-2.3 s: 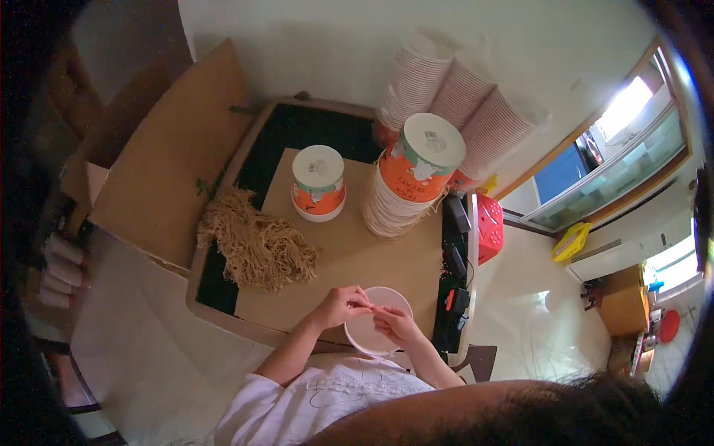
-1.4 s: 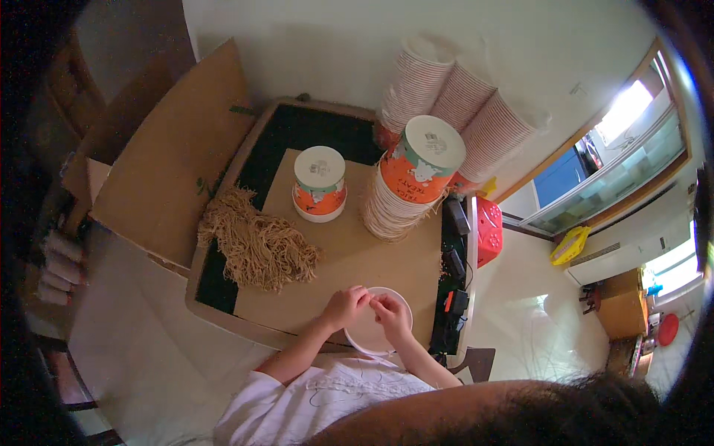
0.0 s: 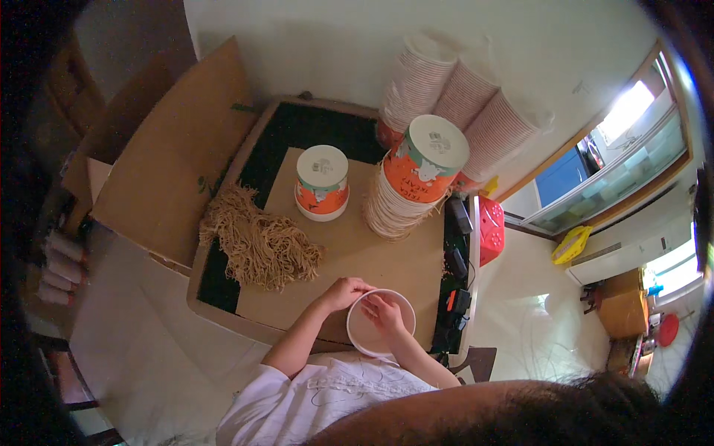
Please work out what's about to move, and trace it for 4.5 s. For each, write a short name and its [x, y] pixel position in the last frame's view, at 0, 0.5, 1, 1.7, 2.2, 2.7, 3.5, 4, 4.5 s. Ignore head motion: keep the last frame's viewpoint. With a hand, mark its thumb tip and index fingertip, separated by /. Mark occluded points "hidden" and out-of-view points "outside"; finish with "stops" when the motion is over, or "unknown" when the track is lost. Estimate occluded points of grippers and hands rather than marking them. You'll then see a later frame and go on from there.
piece of tan twine: [367, 293] [372, 297] [371, 286] [373, 297] [373, 310] hidden hidden hidden hidden
left hand: [365, 294]/[375, 289] [367, 288]/[369, 287] [367, 281]/[369, 283] [367, 290]/[361, 288] [367, 297]/[364, 300] [390, 317]/[388, 312] [386, 307]/[386, 305] [388, 310]/[387, 313] [376, 295]/[376, 292]
right hand: [374, 296]/[370, 294] [375, 305]/[371, 304] [373, 279]/[375, 277] [388, 314]/[387, 311] [383, 327]/[385, 327] [388, 339]/[394, 338] [376, 293]/[372, 287] [376, 298]/[375, 298] [379, 296]/[380, 296]

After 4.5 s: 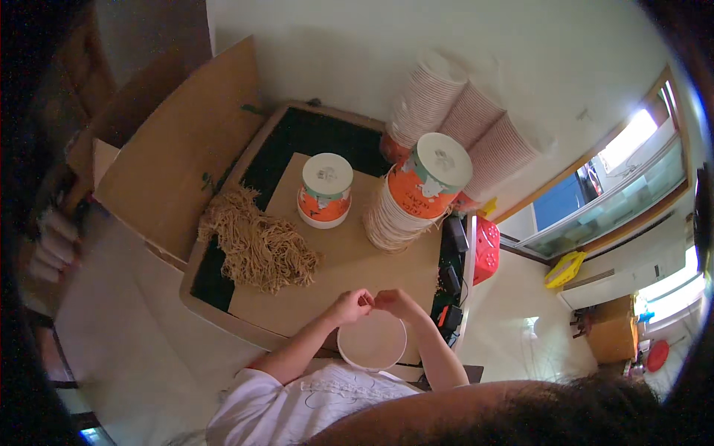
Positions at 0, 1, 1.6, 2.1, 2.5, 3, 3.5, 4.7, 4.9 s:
piece of tan twine: hidden [365, 307] [374, 305] [380, 294] [378, 295] [377, 296] [375, 294] stops
left hand: [371, 305]/[371, 302] [370, 335]/[365, 332] [370, 318]/[364, 316] [377, 297]/[375, 299] [378, 294]/[377, 297] [377, 299]/[375, 299] [376, 298]/[373, 300] [369, 300]/[368, 299] [368, 301]/[369, 299]
right hand: [373, 306]/[375, 307] [395, 316]/[389, 312] [384, 309]/[382, 309] [383, 293]/[382, 292] [382, 294]/[379, 294] [380, 292]/[379, 296] [378, 288]/[383, 299] [373, 293]/[374, 294] [375, 293]/[374, 294]

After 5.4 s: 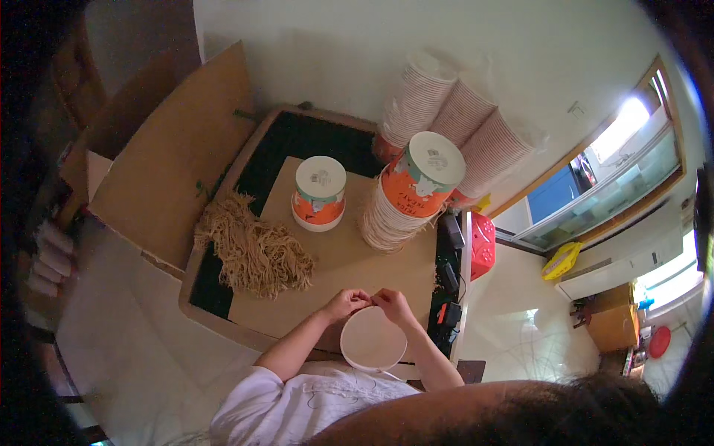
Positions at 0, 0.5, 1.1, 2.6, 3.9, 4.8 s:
left hand: [370, 302]/[371, 303] [364, 300]/[367, 302] [366, 297]/[367, 297] [371, 296]/[374, 297] [359, 303]/[356, 302] [361, 298]/[361, 300]

